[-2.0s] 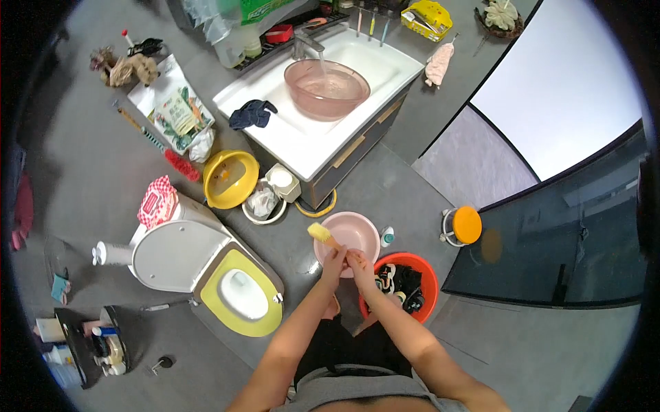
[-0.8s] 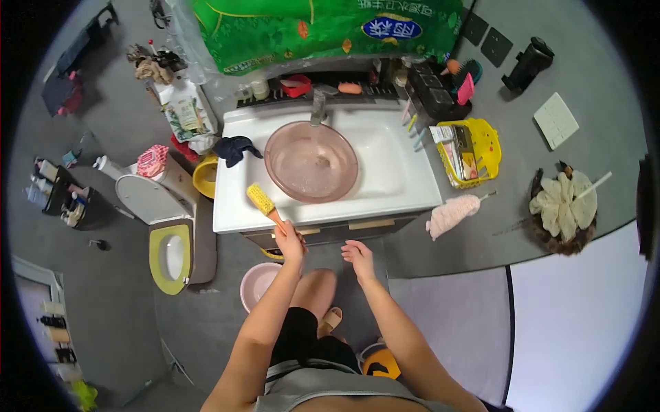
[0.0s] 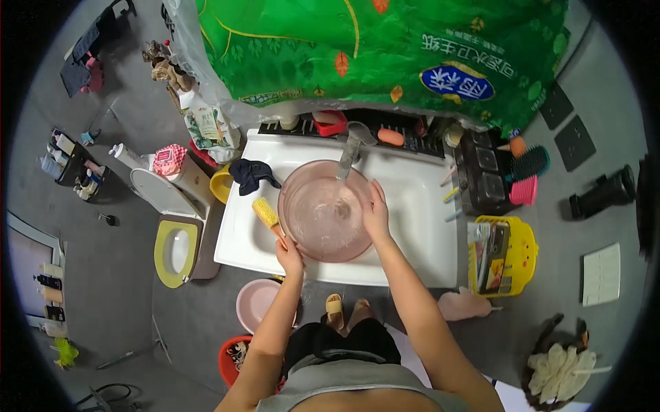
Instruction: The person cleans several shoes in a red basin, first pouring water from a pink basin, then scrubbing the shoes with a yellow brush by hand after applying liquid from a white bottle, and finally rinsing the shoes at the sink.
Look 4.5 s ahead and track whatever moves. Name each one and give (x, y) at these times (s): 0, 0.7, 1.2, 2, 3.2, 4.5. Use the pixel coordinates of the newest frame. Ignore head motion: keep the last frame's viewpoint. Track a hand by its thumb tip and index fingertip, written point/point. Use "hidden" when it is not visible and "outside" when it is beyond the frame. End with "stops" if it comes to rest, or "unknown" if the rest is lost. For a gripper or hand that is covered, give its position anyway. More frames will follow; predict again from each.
yellow scrub brush: (270, 219) (275, 208) (248, 225) (251, 389) (272, 393) (261, 404)
translucent pink basin: (327, 210) (336, 213) (326, 217) (288, 337) (280, 367) (263, 375)
left hand: (286, 236)/(291, 243) (296, 231)/(290, 230) (278, 245)/(275, 244) (280, 385)/(273, 384) (285, 391)/(288, 392) (271, 401)/(274, 400)
right hand: (369, 197)/(370, 181) (377, 224)/(378, 221) (376, 227)/(377, 219) (331, 317)/(323, 304) (286, 346)/(287, 345) (285, 363)/(289, 371)

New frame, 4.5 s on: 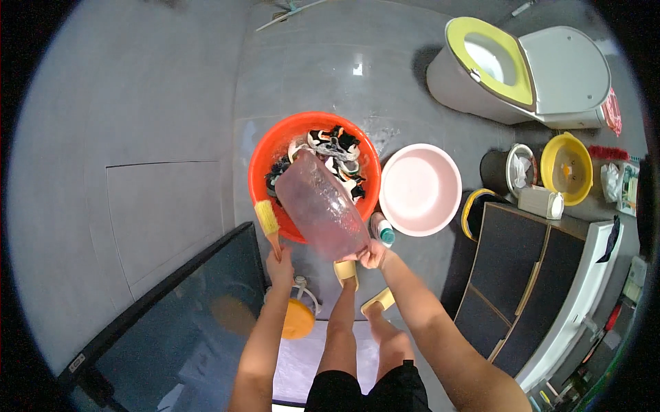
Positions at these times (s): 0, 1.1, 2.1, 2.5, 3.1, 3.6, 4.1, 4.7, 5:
yellow scrub brush: (269, 226) (360, 248) (359, 199) (373, 203) (406, 254) (393, 248) (335, 225) (320, 200) (310, 205)
translucent pink basin: (321, 207) (421, 186) (424, 184) (441, 216) (434, 284) (459, 275) (459, 275) (459, 275) hidden
pale pink opaque basin: (420, 190) (420, 190) (422, 183) (429, 215) (430, 281) (455, 268) stops
white detergent bottle: (382, 229) (382, 229) (382, 229) (382, 229) (382, 229) (382, 229) (381, 227) (390, 210) (395, 193)
clear bottle cap: (388, 236) (388, 236) (388, 236) (388, 236) (388, 236) (388, 236) (387, 224) (399, 195) (406, 181)
left hand: (285, 247)/(287, 248) (366, 273)/(363, 274) (360, 217)/(360, 216) (374, 223)/(374, 220) (396, 268)/(394, 267) (385, 263)/(383, 262) (334, 241)/(336, 241) (322, 218)/(325, 219) (313, 224)/(312, 222)
right hand: (356, 244)/(344, 254) (404, 271)/(401, 270) (425, 216)/(422, 216) (435, 256)/(433, 256) (410, 297)/(410, 295) (423, 274)/(428, 264) (380, 243)/(397, 233) (387, 208)/(392, 209) (391, 198)/(396, 195)

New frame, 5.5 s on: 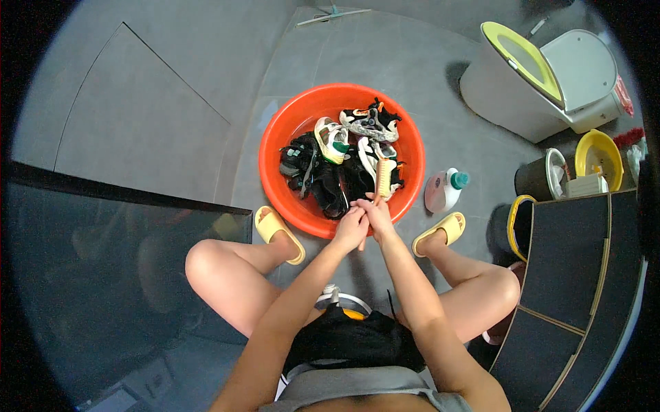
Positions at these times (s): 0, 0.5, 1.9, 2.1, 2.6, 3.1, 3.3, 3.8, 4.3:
yellow scrub brush: (382, 185) (354, 181) (367, 180) (376, 176) (357, 186) (361, 185) (354, 190) (387, 166) (388, 157)
black shoe: (356, 181) (356, 181) (356, 181) (356, 181) (349, 193) (368, 168) stops
black and grey sneaker: (299, 165) (299, 165) (299, 165) (299, 165) (299, 165) (310, 157) (309, 164) stops
left hand: (365, 214)/(365, 211) (351, 201)/(342, 182) (331, 197)/(332, 187) (329, 203)/(330, 179) (331, 207)/(329, 193) (330, 178)/(319, 150) (321, 179)/(306, 158) (342, 145)/(328, 128) (338, 162)/(342, 143)
right hand: (362, 200)/(362, 196) (363, 197)/(365, 183) (363, 198)/(366, 199) (377, 191)/(383, 184) (359, 203)/(370, 192) (361, 203)/(378, 184) (358, 206)/(372, 188) (390, 177)/(396, 159) (385, 166)/(390, 165)

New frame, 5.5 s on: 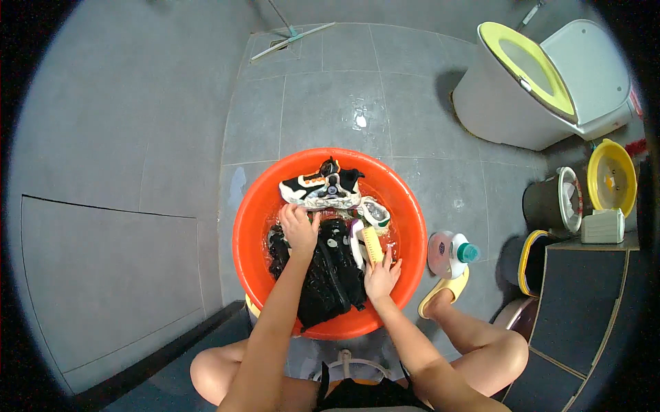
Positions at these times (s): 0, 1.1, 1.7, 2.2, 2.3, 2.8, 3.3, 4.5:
yellow scrub brush: (373, 247) (386, 234) (377, 216) (381, 226) (382, 223) (374, 225) (390, 264) (403, 264)
white and green sneaker: (301, 218) (284, 232) stops
white and green sneaker: (374, 213) (374, 213) (374, 213) (374, 213) (374, 213) (374, 213) (360, 258) (371, 268)
black shoe: (321, 287) (321, 287) (321, 287) (321, 287) (321, 287) (319, 286) (296, 285) (296, 285)
left hand: (317, 216)/(304, 207) (322, 190)/(308, 185) (329, 217)/(322, 184) (324, 208)/(308, 181) (327, 219)/(310, 188) (347, 259)/(333, 229) (345, 272)/(348, 254) (350, 271)/(355, 261)
right hand: (370, 266)/(383, 256) (390, 251)/(395, 254) (381, 236)/(384, 234) (376, 242)/(380, 236) (373, 240)/(377, 235) (379, 242)/(381, 242) (382, 282)/(384, 274) (384, 275)/(377, 262)

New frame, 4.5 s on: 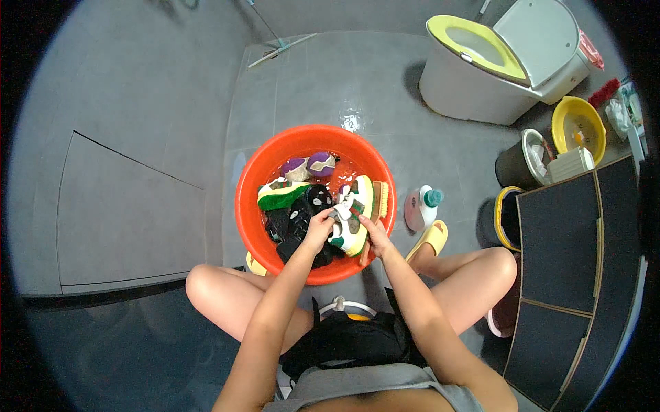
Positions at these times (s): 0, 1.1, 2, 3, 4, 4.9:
yellow scrub brush: (377, 209) (370, 218) (371, 213) (315, 253) stops
white detergent bottle: (422, 208) (422, 208) (423, 208) (391, 232) (407, 240) (412, 236)
clear bottle cap: (434, 197) (434, 197) (432, 198) (362, 223) (345, 234) (354, 233)
white and green sneaker: (352, 215) (326, 221) stops
left hand: (334, 217)/(338, 210) (325, 222)/(319, 207) (367, 223)/(367, 218) (360, 230)/(360, 209) (351, 243)/(350, 218) (359, 240)/(360, 220)
right hand: (361, 216)/(357, 210) (371, 225)/(368, 224) (420, 228)/(436, 223) (395, 246)/(406, 234) (401, 254)/(415, 240) (403, 249)/(413, 234)

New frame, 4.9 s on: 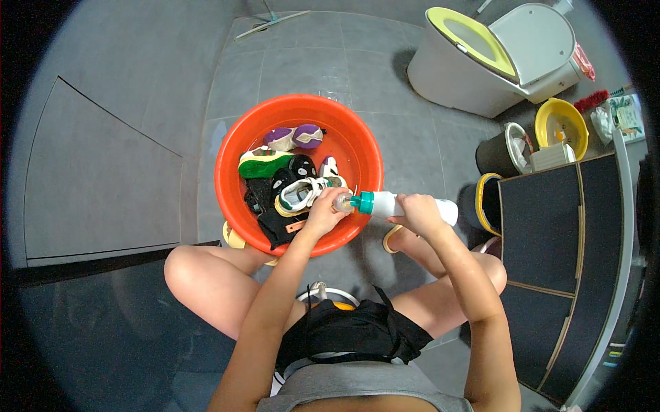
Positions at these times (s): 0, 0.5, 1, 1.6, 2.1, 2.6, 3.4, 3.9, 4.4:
yellow scrub brush: (298, 226) (298, 226) (298, 226) (298, 226) (298, 226) (333, 212) (352, 222) stops
white detergent bottle: (402, 207) (402, 206) (402, 207) (400, 198) (411, 179) stops
clear bottle cap: (343, 203) (345, 203) (345, 200) (334, 191) (318, 190) (301, 197) (328, 204) (334, 203) (328, 199)
left hand: (345, 213)/(347, 192) (347, 214)/(347, 191) (346, 212)/(346, 190) (343, 203)/(331, 183) (325, 201)/(312, 184) (311, 206)/(294, 191) (326, 214)/(325, 192) (325, 214)/(332, 191) (322, 211)/(327, 187)
right hand: (393, 220)/(402, 206) (393, 219)/(402, 206) (392, 220)/(403, 205) (403, 205)/(411, 203) (412, 198)/(416, 197) (317, 213)/(328, 216) (344, 229)/(339, 224) stops

